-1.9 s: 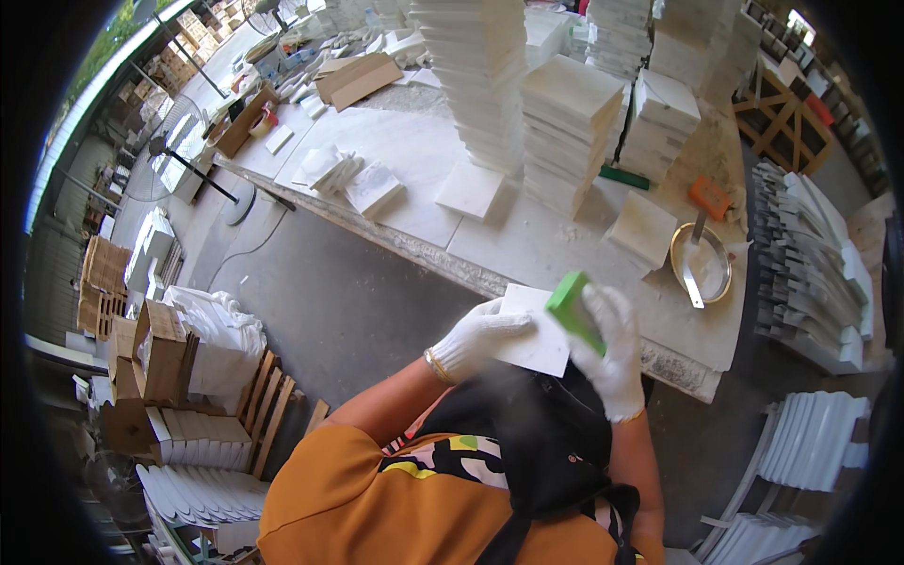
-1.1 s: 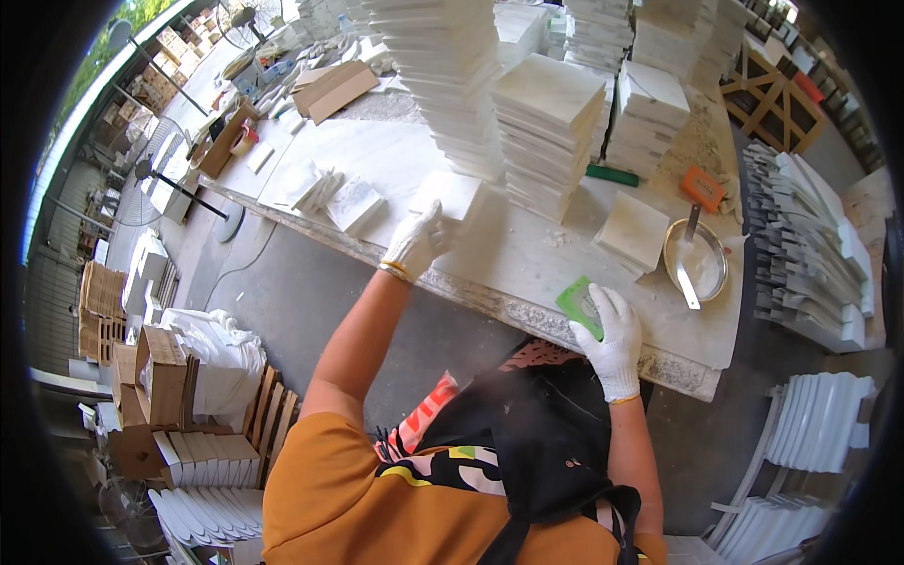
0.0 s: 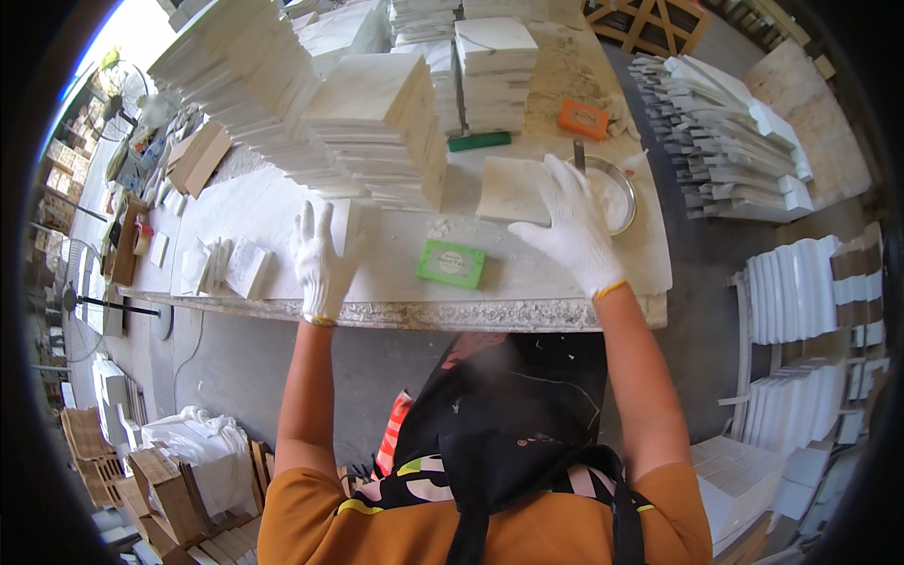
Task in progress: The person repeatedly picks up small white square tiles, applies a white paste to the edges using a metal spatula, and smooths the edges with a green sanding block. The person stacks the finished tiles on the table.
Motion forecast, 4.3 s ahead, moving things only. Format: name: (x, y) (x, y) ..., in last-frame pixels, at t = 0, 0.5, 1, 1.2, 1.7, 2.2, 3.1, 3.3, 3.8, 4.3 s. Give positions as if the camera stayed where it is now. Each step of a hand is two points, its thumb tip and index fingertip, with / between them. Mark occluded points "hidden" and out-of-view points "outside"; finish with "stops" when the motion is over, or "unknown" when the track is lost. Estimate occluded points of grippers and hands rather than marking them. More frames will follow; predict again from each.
white square tile: (514, 188) (514, 196) (511, 202) (524, 260) (554, 348) (563, 367) (584, 357) (592, 348) (600, 340) (583, 293)
left hand: (359, 241)/(326, 203) (461, 288)/(456, 260) (493, 253)/(501, 240) (518, 280)/(524, 265) (540, 351)/(552, 325) (555, 358)/(565, 341) (547, 347)/(570, 350) (539, 381)/(559, 363) (530, 375)/(550, 342) (495, 337)/(506, 304)
right hand: (521, 227)/(530, 167) (521, 230)/(527, 167) (519, 241)/(531, 167) (532, 301)/(554, 226) (586, 329)/(571, 308) (594, 365)/(582, 346) (614, 361)/(604, 345) (623, 357)/(615, 339) (630, 353)/(624, 330) (617, 309)/(608, 283)

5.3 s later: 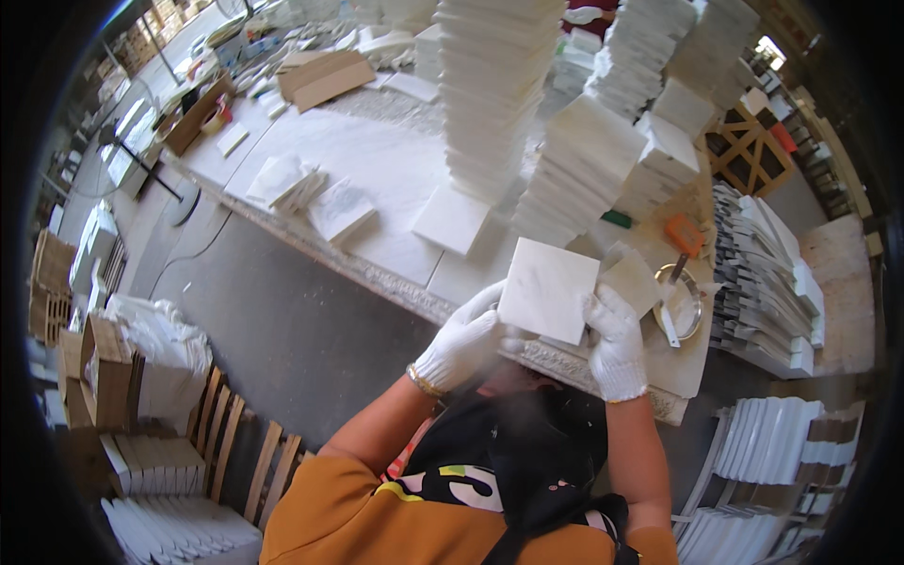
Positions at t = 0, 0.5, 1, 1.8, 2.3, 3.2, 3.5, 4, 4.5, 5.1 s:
white square tile: (548, 290) (448, 219) (449, 217) (451, 215) (552, 141) (589, 120) stops
white square tile: (630, 281) (630, 281) (630, 281) (630, 281) (630, 281) (630, 281) (624, 278) (618, 327) (612, 382) (613, 373)
left hand: (501, 308)/(523, 279) (428, 223)/(429, 210) (410, 226)/(383, 199) (472, 229)/(428, 173) (561, 193)/(536, 92) (556, 343)/(575, 303) (541, 323)/(559, 292) (600, 348)/(599, 329) (600, 393)/(606, 374) (597, 393)/(607, 363)
right hand: (585, 297)/(570, 279) (579, 317)/(567, 300) (611, 341)/(601, 326) (602, 356)/(592, 340) (609, 372)/(597, 360) (629, 313)/(657, 276) (614, 313)/(639, 267) (604, 362)/(650, 308) (631, 361)/(663, 330) (689, 346)/(700, 340)

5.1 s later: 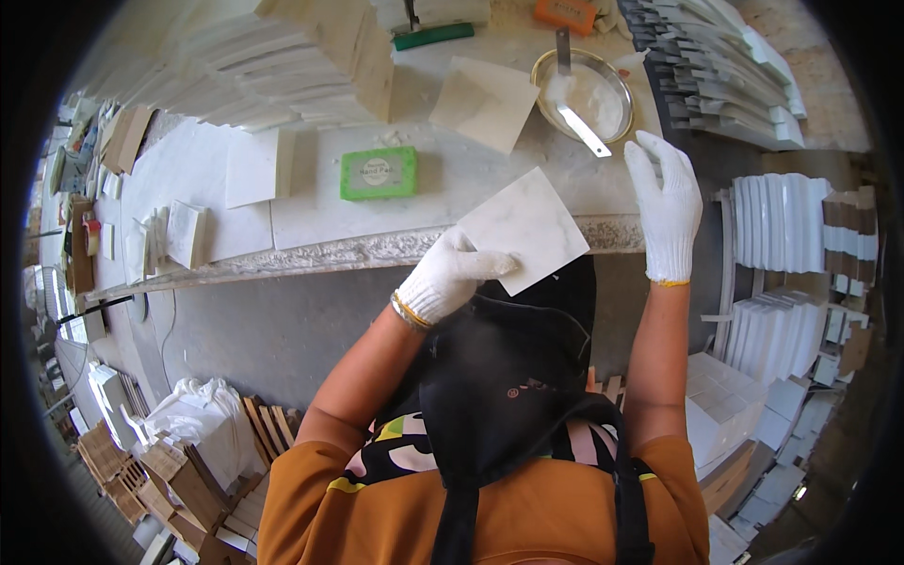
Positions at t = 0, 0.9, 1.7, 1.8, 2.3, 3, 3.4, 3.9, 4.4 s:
white square tile: (523, 230) (532, 207) stops
metal spatula: (583, 130) (583, 126) (611, 134) (610, 133) (607, 151) (574, 183) (582, 202) (555, 181) (586, 181)
left hand: (511, 265)/(520, 213) (523, 227)/(526, 192) stops
right hand: (629, 150)/(645, 137) (605, 144)/(609, 133) (639, 149)/(628, 137) (637, 148)/(626, 138) (638, 169)/(624, 154) (608, 203)/(600, 180) (599, 225)/(601, 200) (583, 211)/(576, 185) (615, 209)/(611, 182)

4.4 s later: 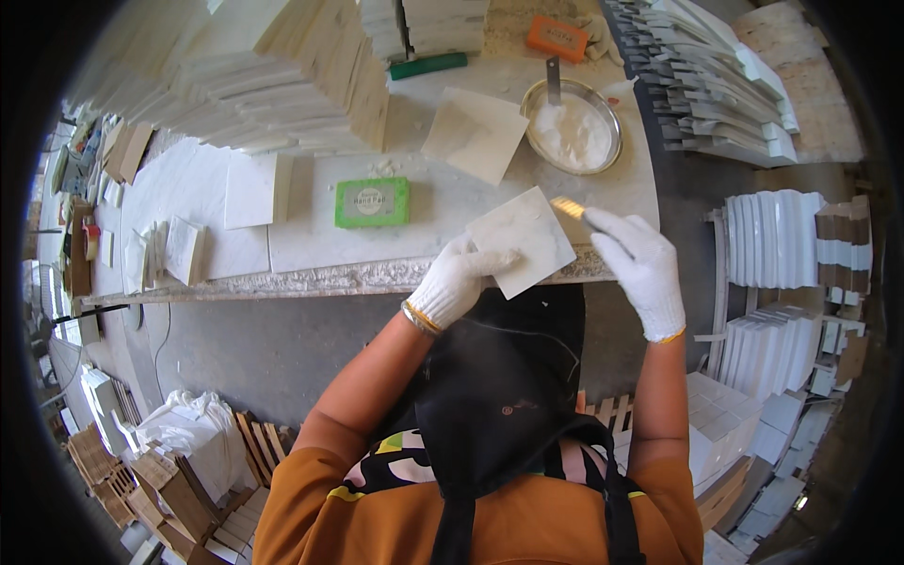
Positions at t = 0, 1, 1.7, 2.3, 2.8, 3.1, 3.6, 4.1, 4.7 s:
white square tile: (520, 242) (520, 245) (523, 241) (523, 242) (524, 242) (522, 242) (519, 246) (516, 247) (536, 178)
metal spatula: (573, 210) (605, 169) (605, 169) (605, 169) (605, 169) (605, 169) (605, 169) (605, 169) (599, 152)
small white glue bottle: (620, 90) (621, 91) (589, 235) (578, 232) (578, 230) (600, 224) (658, 122) (629, 103) (629, 103)
left hand: (513, 253)/(518, 220) (514, 261)/(522, 231) (515, 254)/(519, 221) (516, 254)/(522, 224) (516, 255)/(522, 224) (516, 256)/(521, 221) (508, 263)/(511, 229) (509, 260)/(516, 234) (526, 179)/(530, 160)
right hand: (601, 237)/(598, 211) (619, 97)/(619, 90) (584, 248)/(587, 221) (573, 244)/(576, 221) (573, 244)/(576, 220) (600, 235)/(598, 211) (650, 130)/(652, 118) (646, 145)/(651, 127) (614, 153)/(602, 146)

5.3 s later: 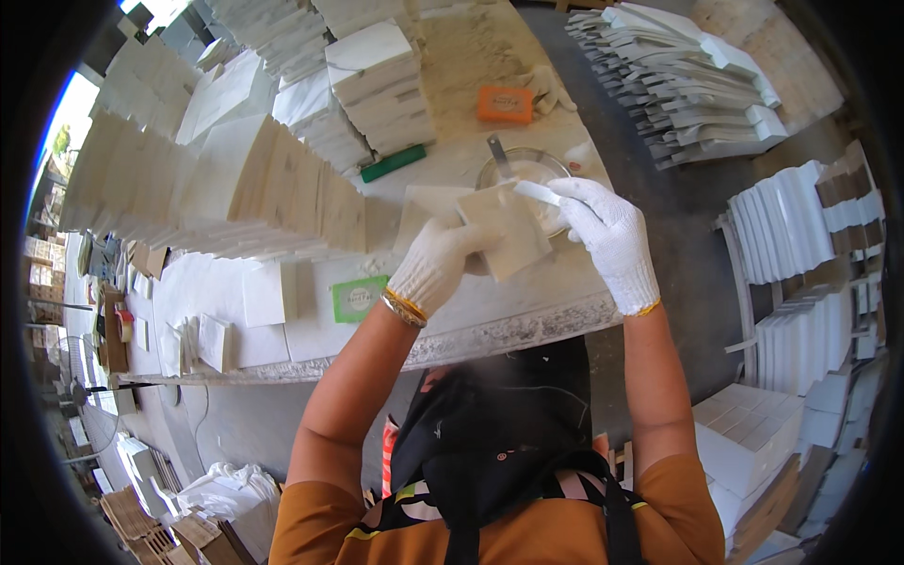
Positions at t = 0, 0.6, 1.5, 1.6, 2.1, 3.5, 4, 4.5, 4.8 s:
white square tile: (504, 230) (525, 222) (600, 267) (599, 267) stops
metal spatula: (541, 194) (611, 258) (638, 282) (634, 281) (632, 273) (614, 262) (676, 320) (634, 266) (616, 253)
left hand: (494, 230)/(502, 218) (514, 214)/(510, 210) (595, 279)/(596, 233) (593, 293)/(595, 244) (580, 304)/(585, 255) (581, 300)/(585, 253) (641, 345)/(650, 289) (575, 318)/(584, 282) (571, 313)/(580, 278)
right hand: (569, 201)/(559, 182) (621, 274)/(620, 254) (640, 303)/(642, 295) (634, 304)/(641, 287) (625, 294)/(635, 264) (618, 279)/(616, 253) (669, 336)/(678, 312) (641, 282)/(638, 263) (626, 269)/(620, 249)

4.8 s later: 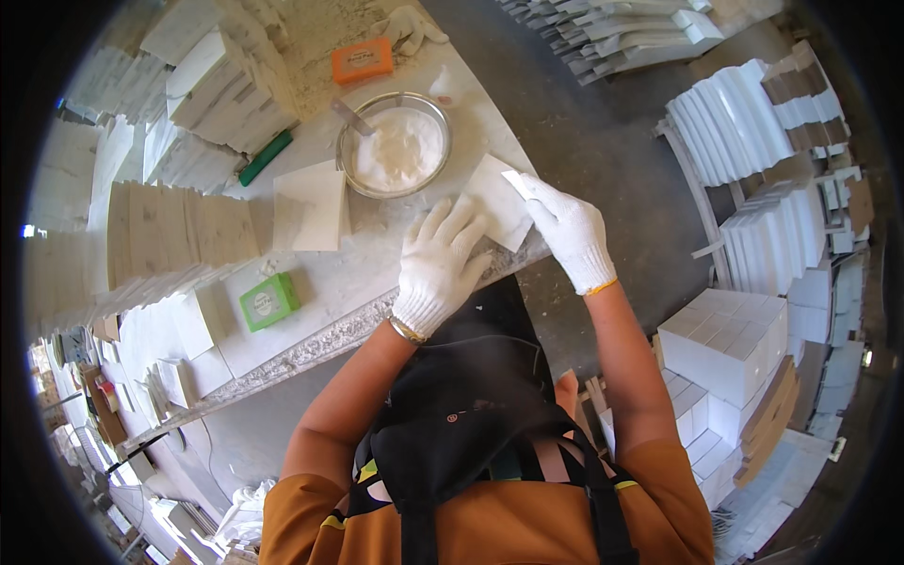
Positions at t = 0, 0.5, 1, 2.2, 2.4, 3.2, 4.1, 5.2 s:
white square tile: (499, 202) (499, 202) (503, 202) (505, 202) (501, 197) (552, 312) (548, 346) (542, 312)
metal spatula: (517, 184) (526, 182) (574, 255) (440, 170) stops
left hand: (484, 259)/(482, 219) (482, 258)/(483, 219) (504, 238)/(499, 195) (433, 307)/(440, 286) (434, 297)/(444, 279) (528, 345)/(549, 309) (520, 366)/(544, 325) (474, 278)/(529, 280)
right hand: (537, 199)/(525, 177) (537, 193)/(523, 177) (587, 273)/(579, 250) (502, 204)/(517, 143) (501, 237)/(509, 163) (573, 287)/(602, 238) (605, 306)/(583, 290) (586, 319)/(574, 301)

